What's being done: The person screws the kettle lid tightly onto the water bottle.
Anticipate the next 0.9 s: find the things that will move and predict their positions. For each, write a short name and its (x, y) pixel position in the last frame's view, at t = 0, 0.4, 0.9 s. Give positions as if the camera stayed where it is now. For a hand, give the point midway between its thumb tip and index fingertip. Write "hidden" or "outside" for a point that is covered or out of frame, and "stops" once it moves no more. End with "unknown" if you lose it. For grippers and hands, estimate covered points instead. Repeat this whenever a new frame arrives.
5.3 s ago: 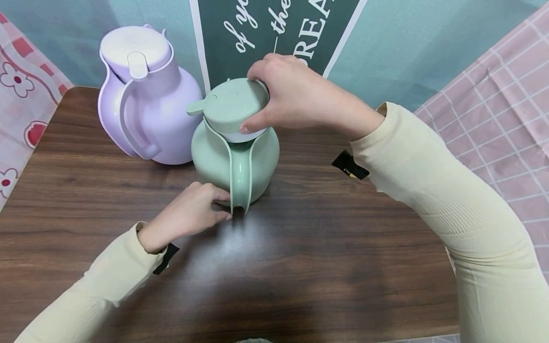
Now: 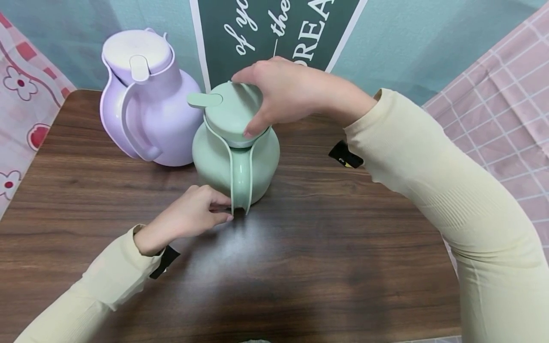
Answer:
right hand: (245, 106) (254, 118) (264, 120)

